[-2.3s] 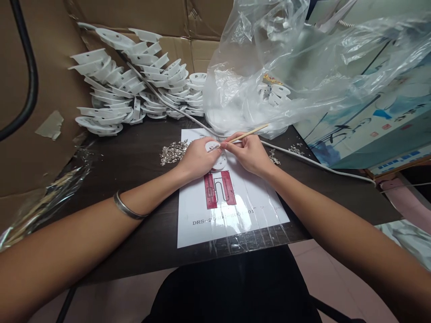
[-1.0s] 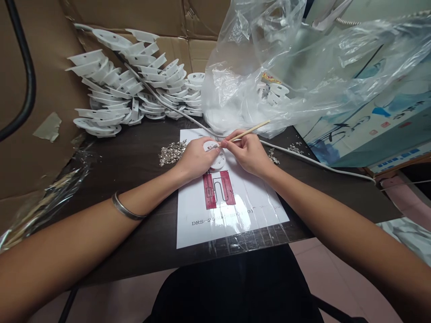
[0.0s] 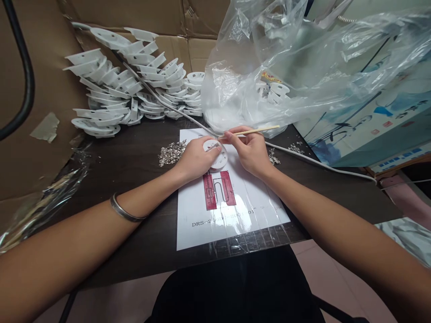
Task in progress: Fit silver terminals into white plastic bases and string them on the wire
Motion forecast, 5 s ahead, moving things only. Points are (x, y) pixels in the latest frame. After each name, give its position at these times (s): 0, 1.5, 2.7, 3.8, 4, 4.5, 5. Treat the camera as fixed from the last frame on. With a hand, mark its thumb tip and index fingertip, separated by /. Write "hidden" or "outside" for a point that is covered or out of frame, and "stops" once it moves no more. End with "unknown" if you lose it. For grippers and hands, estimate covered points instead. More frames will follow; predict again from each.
thin wooden stick: (252, 132) (251, 130) (248, 133) (247, 134) (246, 136) (247, 133) (241, 138)
right hand: (224, 133)/(225, 138) (224, 140)/(226, 146) (221, 141)/(221, 148) (221, 141)/(221, 148) (220, 143)/(220, 149) (221, 141)/(221, 148) (219, 144)/(217, 148)

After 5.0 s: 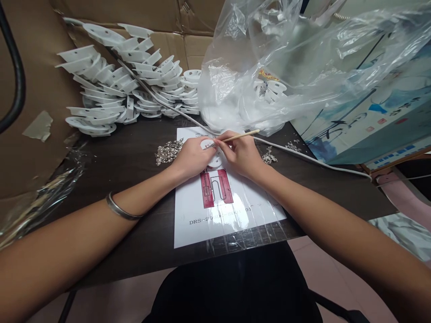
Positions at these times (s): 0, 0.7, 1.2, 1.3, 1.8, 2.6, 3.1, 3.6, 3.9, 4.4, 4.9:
round white plastic base: (211, 153) (212, 153) (211, 154) (211, 153) (211, 154) (212, 152) (214, 150) (216, 146) (215, 139) (213, 142) (214, 145)
thin wooden stick: (238, 136) (250, 131) (255, 124) (253, 124) (253, 124) (246, 142) (249, 140) (252, 138) (252, 137) (249, 138) (259, 116)
left hand: (217, 146)/(218, 149) (218, 146)/(219, 145) (217, 143)/(220, 144) (218, 143)/(220, 144) (218, 147)/(222, 147) (215, 144)/(220, 143) (222, 145)/(222, 141) (220, 145)/(221, 141) (220, 145)/(224, 140) (226, 146)/(227, 137) (229, 147)/(229, 143)
right hand: (216, 143)/(214, 146) (222, 139)/(225, 149) (225, 128)/(228, 141) (225, 129)/(228, 142) (223, 132)/(229, 144) (220, 141)/(226, 151) (223, 139)/(230, 148) (226, 135)/(231, 145) (226, 130)/(229, 138) (221, 132)/(225, 137) (235, 124)/(226, 131)

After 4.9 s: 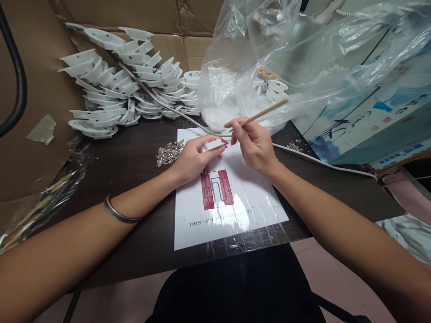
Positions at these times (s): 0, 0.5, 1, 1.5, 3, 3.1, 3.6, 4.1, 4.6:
round white plastic base: (213, 146) (215, 154) (213, 151) (216, 148) (219, 136) (219, 136) (216, 134) (209, 136) (210, 136)
thin wooden stick: (259, 116) (243, 121) (233, 147) (241, 136) (240, 128) (240, 129) (240, 128) (237, 133) (232, 146)
left hand: (229, 148)/(229, 144) (227, 151)/(234, 161) (227, 152)/(232, 149) (231, 156)/(230, 141) (212, 135)/(213, 136) (213, 134)/(213, 136) (223, 143)/(210, 121) (223, 149)/(210, 125) (225, 152)/(213, 123)
right hand: (234, 124)/(226, 132) (235, 135)/(229, 140) (224, 146)/(243, 159) (223, 137)/(239, 151) (227, 137)/(235, 145) (227, 137)/(235, 145) (226, 136)/(235, 145) (231, 127)/(237, 151) (224, 146)/(235, 152)

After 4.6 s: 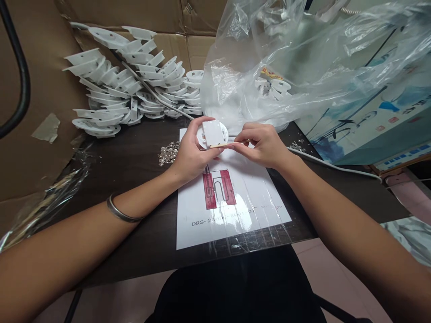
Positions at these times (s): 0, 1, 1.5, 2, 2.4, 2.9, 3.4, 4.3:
round white plastic base: (213, 135) (214, 134) (215, 134) (216, 136) (215, 136) (215, 137) (215, 135) (220, 144)
thin wooden stick: (234, 145) (235, 144) (235, 144) (235, 145) (235, 145) (235, 145) (235, 138) (247, 127)
left hand: (228, 151)/(216, 122) (230, 148)/(219, 120) (230, 149)/(220, 122) (230, 152)/(223, 123) (229, 152)/(225, 124) (228, 151)/(225, 125) (230, 150)/(219, 119) (230, 155)/(230, 134)
right hand: (227, 145)/(237, 151) (229, 144)/(231, 147) (229, 144)/(234, 149) (229, 146)/(232, 152) (229, 147)/(232, 153) (228, 147)/(235, 155) (228, 138)/(239, 152) (229, 134)/(240, 145)

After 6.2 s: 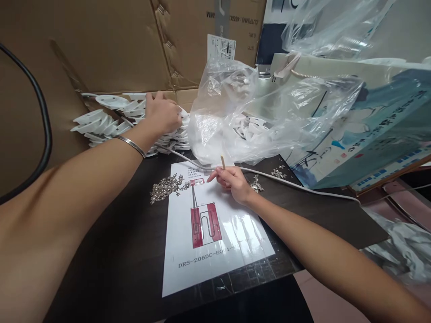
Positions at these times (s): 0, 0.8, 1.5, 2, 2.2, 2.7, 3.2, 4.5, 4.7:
thin wooden stick: (225, 170) (243, 135) (254, 114) (264, 135) (233, 195) (193, 196) (185, 196) (161, 242) (173, 242)
round white plastic base: hidden hidden hidden (270, 136) (202, 172) (147, 172) (133, 163) (120, 159) (131, 159)
left hand: (182, 116)/(183, 119) (184, 169)/(186, 157) (181, 178)/(181, 161) (170, 175)/(171, 159) (180, 203)/(176, 168) (157, 179)/(139, 157) (151, 169)/(118, 150) (137, 161)/(107, 149) (148, 164)/(118, 149)

